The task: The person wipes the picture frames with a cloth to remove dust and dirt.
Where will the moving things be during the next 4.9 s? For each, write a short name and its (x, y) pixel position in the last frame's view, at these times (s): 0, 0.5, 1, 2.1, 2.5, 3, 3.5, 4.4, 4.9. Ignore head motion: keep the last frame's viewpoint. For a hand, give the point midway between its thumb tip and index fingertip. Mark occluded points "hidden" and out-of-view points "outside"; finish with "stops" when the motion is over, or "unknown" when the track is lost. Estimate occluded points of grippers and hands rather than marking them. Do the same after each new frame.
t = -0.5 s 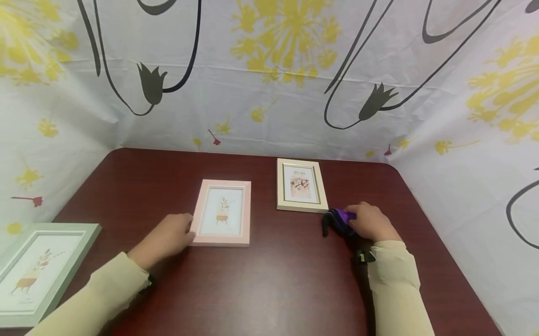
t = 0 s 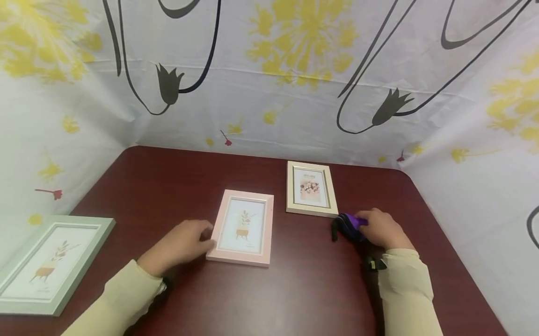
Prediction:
pink picture frame: (243, 226) (244, 227) (243, 229) (249, 234) (253, 236) stops
purple cloth with black trim: (349, 227) (350, 227) (349, 227) (350, 212) (293, 209) (261, 220) (260, 222) (266, 263) (267, 266)
left hand: (219, 237) (222, 223) (222, 227) (230, 238) (233, 240) stops
right hand: (360, 224) (360, 223) (359, 224) (359, 208) (305, 201) (274, 213) (273, 218) (277, 258) (279, 263)

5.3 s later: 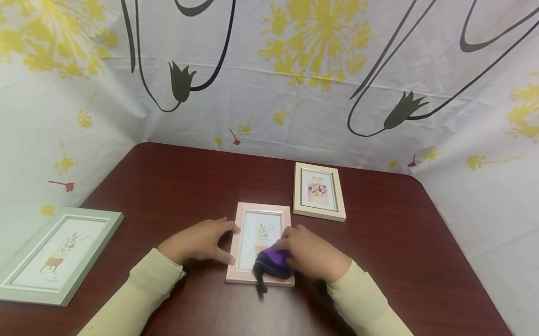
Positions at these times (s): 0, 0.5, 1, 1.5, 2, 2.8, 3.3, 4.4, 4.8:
purple cloth with black trim: (274, 262) (274, 231) (273, 242) (274, 264) (274, 256) (273, 228) (273, 247) (283, 239) (281, 218)
right hand: (283, 256) (287, 226) (287, 237) (287, 261) (287, 252) (286, 223) (287, 244) (295, 235) (295, 216)

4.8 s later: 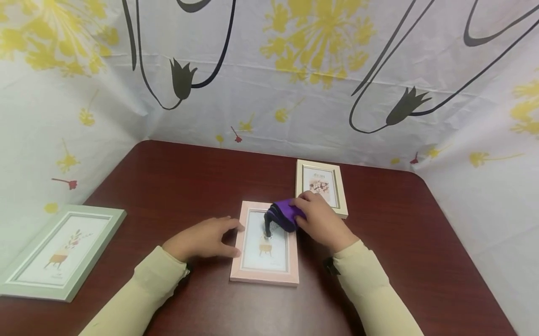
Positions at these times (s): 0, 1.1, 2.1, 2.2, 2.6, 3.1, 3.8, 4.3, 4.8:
purple cloth with black trim: (283, 216) (265, 219) (259, 217) (259, 218) (272, 215) (267, 212) (246, 207) (270, 210) (265, 209)
right hand: (297, 213) (274, 214) (263, 213) (266, 213) (284, 210) (281, 207) (258, 201) (284, 203) (279, 205)

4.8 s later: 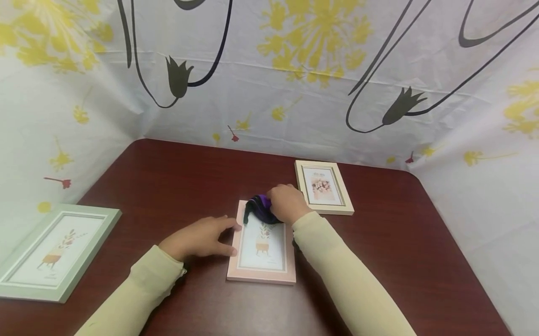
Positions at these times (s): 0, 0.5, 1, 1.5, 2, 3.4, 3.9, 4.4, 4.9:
pink picture frame: (262, 241) (262, 240) (262, 240) (262, 232) (263, 227) stops
purple cloth with black trim: (262, 208) (244, 207) (262, 205) (257, 251) (241, 263) (267, 266) (273, 267) (247, 261) (245, 262)
left hand: (243, 242) (243, 242) (243, 242) (243, 234) (245, 227) stops
right hand: (276, 204) (257, 201) (273, 198) (268, 241) (248, 257) (279, 261) (283, 260) (249, 258) (249, 263)

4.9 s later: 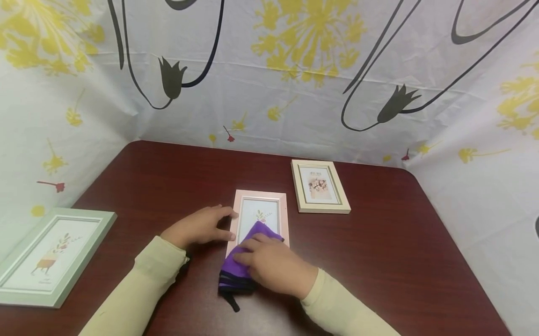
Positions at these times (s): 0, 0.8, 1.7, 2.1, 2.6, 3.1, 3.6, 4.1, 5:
purple cloth with black trim: (242, 262) (254, 263) (245, 264) (265, 265) (272, 256) (310, 231) (309, 223) (307, 218) (357, 224)
right hand: (246, 263) (259, 261) (250, 263) (271, 259) (280, 245) (322, 221) (322, 218) (320, 213) (372, 224)

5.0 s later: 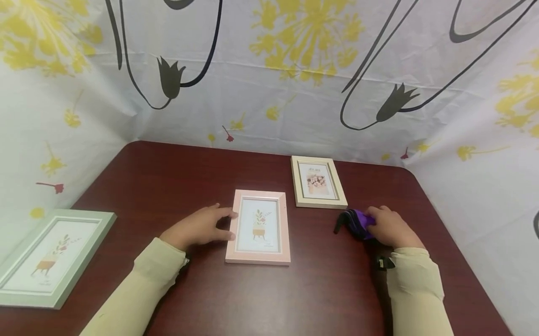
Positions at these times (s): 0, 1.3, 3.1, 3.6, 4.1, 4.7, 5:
pink picture frame: (259, 226) (249, 183) (250, 175) stops
pale green picture frame: (51, 256) (51, 256) (51, 256) (61, 253) (69, 251) (178, 243) (234, 243)
left hand: (240, 227) (234, 182) (133, 180) unknown

